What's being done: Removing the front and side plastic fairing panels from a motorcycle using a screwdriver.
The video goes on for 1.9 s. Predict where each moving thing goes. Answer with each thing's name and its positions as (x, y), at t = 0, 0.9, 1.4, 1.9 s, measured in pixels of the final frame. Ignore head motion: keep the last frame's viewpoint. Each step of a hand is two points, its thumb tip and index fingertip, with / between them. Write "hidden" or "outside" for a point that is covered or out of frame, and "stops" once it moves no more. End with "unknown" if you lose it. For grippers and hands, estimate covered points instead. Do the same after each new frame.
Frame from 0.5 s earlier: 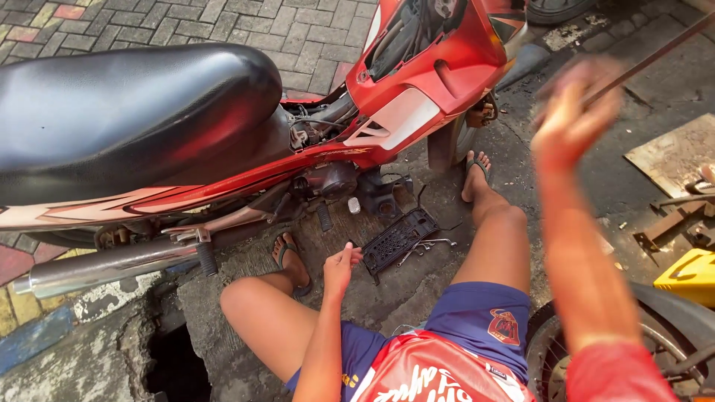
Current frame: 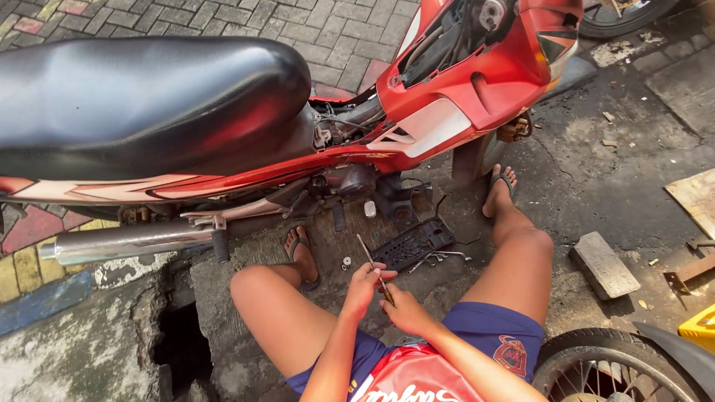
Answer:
long screwdriver with yellow and black handle: (374, 268) (373, 268) (371, 262) (365, 256)
left hand: (377, 270)/(385, 268) (386, 269)/(381, 275) (371, 261)/(378, 261) (368, 253)/(367, 260)
right hand: (382, 302)/(381, 293) (387, 289)/(386, 299) (382, 282)/(379, 298) (379, 293)/(379, 293)

